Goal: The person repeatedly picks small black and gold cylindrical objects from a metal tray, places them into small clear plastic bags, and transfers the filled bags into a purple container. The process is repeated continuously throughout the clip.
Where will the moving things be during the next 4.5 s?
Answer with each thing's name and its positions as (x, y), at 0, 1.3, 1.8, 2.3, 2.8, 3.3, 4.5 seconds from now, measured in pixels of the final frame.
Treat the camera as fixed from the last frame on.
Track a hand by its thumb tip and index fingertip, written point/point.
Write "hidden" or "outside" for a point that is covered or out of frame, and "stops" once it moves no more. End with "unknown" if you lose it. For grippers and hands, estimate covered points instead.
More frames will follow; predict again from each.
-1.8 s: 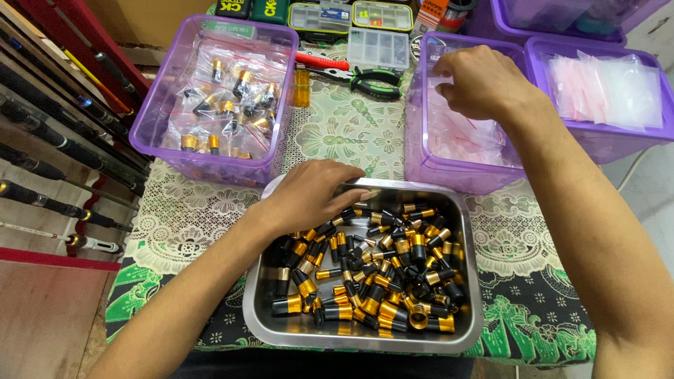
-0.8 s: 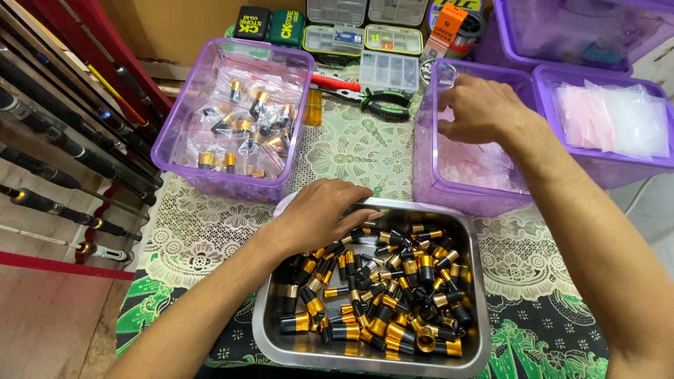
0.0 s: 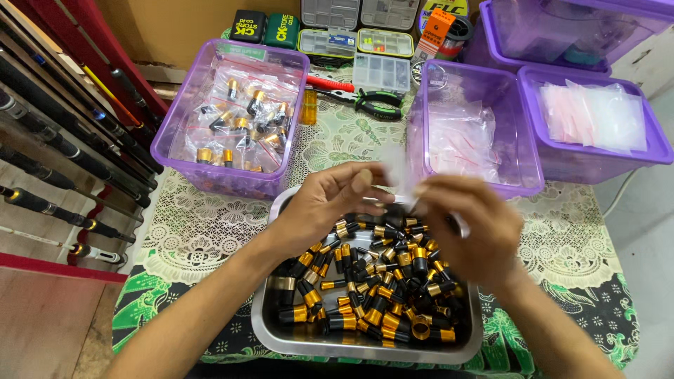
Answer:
small clear zip bag: (395, 173) (369, 216) (365, 226) (357, 195) (359, 196) (368, 204) (382, 212)
left hand: (366, 180)/(390, 166) (379, 224)/(388, 197) (381, 229)/(388, 208) (374, 207)/(372, 176) (374, 208)/(375, 180) (380, 217)/(378, 184) (379, 225)/(389, 196)
right hand: (422, 197)/(419, 191) (380, 236)/(372, 220) (384, 236)/(371, 214) (389, 252)/(383, 250) (390, 291)/(390, 286) (397, 296)/(388, 281) (386, 239)/(380, 218)

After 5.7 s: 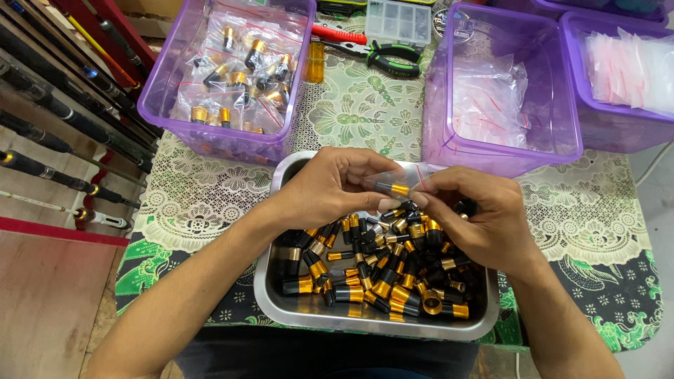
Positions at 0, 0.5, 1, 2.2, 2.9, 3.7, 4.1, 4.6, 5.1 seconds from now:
small clear zip bag: (399, 183) (396, 189) (399, 197) (397, 204) (390, 209) (237, 76) (258, 96) stops
black and gold cylindrical cap: (393, 187) (390, 194) (398, 202) (394, 210) (385, 215) (233, 87) hidden hidden hidden
left hand: (393, 206)/(406, 178) (399, 209)/(413, 181) (402, 190)/(405, 194) (398, 181)/(405, 192) (397, 188)/(405, 193) (242, 54)/(234, 42) (256, 88)/(259, 81) (262, 105)/(262, 81) (258, 101)/(262, 90)
right hand: (415, 199)/(417, 193) (417, 200)/(415, 195) (417, 196)/(425, 177) (420, 194)/(422, 198) (415, 198)/(420, 203) (434, 190)/(439, 194) (530, 145)/(527, 151) (526, 69)/(517, 60) (509, 76)/(487, 60)

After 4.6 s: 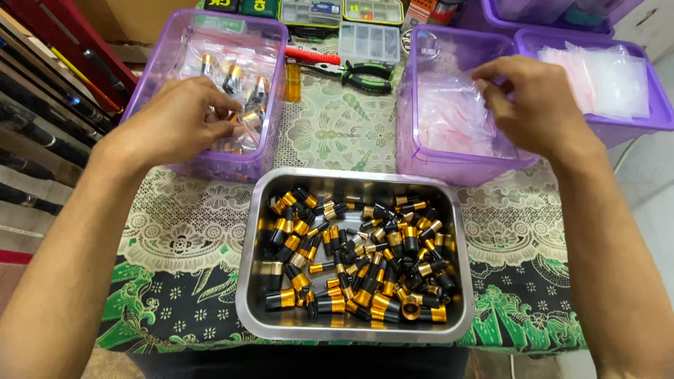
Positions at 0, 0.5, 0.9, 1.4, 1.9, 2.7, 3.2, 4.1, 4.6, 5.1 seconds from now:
small clear zip bag: hidden hidden hidden (452, 66) (378, 189) (381, 199) (366, 194) (337, 169) (338, 172) (346, 189)
left hand: (240, 128)/(240, 106) (236, 125)/(241, 114) (239, 98)/(233, 94) (358, 154)/(374, 157) (379, 198)/(385, 205) (379, 217)/(380, 207) (377, 208)/(382, 165) (359, 185)/(349, 143) (357, 190)/(351, 142) (364, 209)/(363, 171)
right hand: (482, 86)/(474, 78) (469, 93)/(449, 79) (436, 120)/(428, 107) (471, 97)/(471, 104) (397, 192)/(410, 164) (396, 195)/(399, 190) (389, 199)/(369, 199) (393, 199)/(396, 167) (360, 241)/(365, 227) (401, 220)/(401, 204)

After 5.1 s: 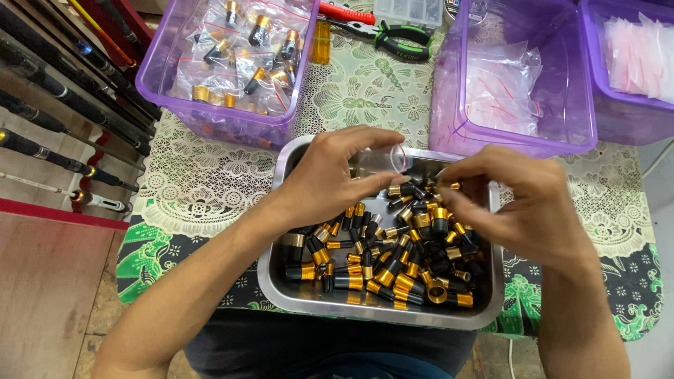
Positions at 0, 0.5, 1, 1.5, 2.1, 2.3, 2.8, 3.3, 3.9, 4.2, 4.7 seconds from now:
small clear zip bag: (381, 160) (391, 166) (400, 164) (414, 173) (408, 189) (407, 189) (403, 193) (403, 201) (407, 191) (408, 192) (349, 116)
black and pale gold cylindrical cap: (449, 186) (422, 177) (396, 168) (412, 178) (404, 194) (403, 194) (401, 200) (403, 207) (405, 199) (402, 196) (342, 134)
left hand: (400, 182)/(402, 141) (406, 190)/(410, 147) (404, 183)/(410, 141) (403, 174)/(411, 170) (410, 177)/(411, 176) (410, 176)/(410, 177) (410, 181)/(415, 179) (413, 183)/(414, 189) (411, 176)/(411, 181) (411, 182)/(413, 179) (347, 102)/(353, 97)
right hand: (440, 197)/(443, 180) (424, 174)/(428, 151) (425, 180)/(419, 170) (445, 173)/(446, 165) (428, 185)/(438, 166) (426, 186)/(439, 167) (416, 186)/(419, 182) (416, 185)/(420, 192) (426, 182)/(432, 187) (427, 184)/(435, 190) (435, 177)/(433, 178)

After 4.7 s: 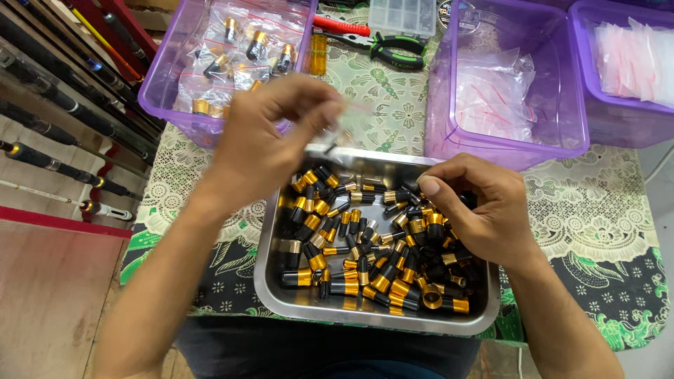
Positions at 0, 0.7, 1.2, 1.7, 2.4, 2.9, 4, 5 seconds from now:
small clear zip bag: (340, 125) (220, 84) (220, 95) (220, 107) stops
black and pale gold cylindrical cap: (334, 143) (216, 109) stops
small clear zip bag: hidden hidden hidden hidden hidden hidden (442, 127) (417, 158)
left hand: (336, 112)/(342, 108) (223, 75)/(215, 59) (247, 96)/(192, 121) (341, 142)/(388, 126) (383, 152)/(385, 123) (382, 163)/(368, 161) (412, 141)/(405, 99) (434, 178)/(426, 122)
right hand: (425, 183)/(424, 183) (420, 185)/(422, 189) (420, 185)/(423, 189) (426, 181)/(428, 187) (463, 140)/(472, 142) (481, 51)/(478, 48) (459, 127)/(460, 124) (418, 167)/(409, 165)

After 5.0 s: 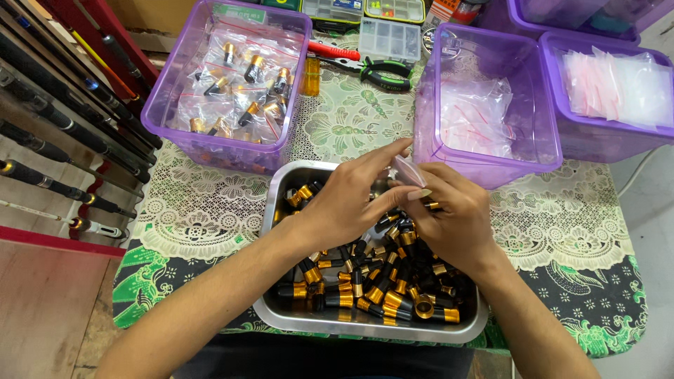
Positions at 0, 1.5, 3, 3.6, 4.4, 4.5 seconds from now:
small clear zip bag: (404, 174) (388, 192) (376, 177) (378, 177) (387, 184) (393, 189)
left hand: (421, 193)/(412, 141) (401, 200)/(411, 166) (399, 188)/(392, 159) (399, 190)/(392, 155) (400, 204)/(403, 167) (404, 212)/(413, 177)
right hand: (406, 182)/(398, 180) (396, 209)/(398, 191) (402, 285)/(399, 282) (389, 285)/(397, 270) (423, 192)/(428, 171) (417, 189)/(425, 176)

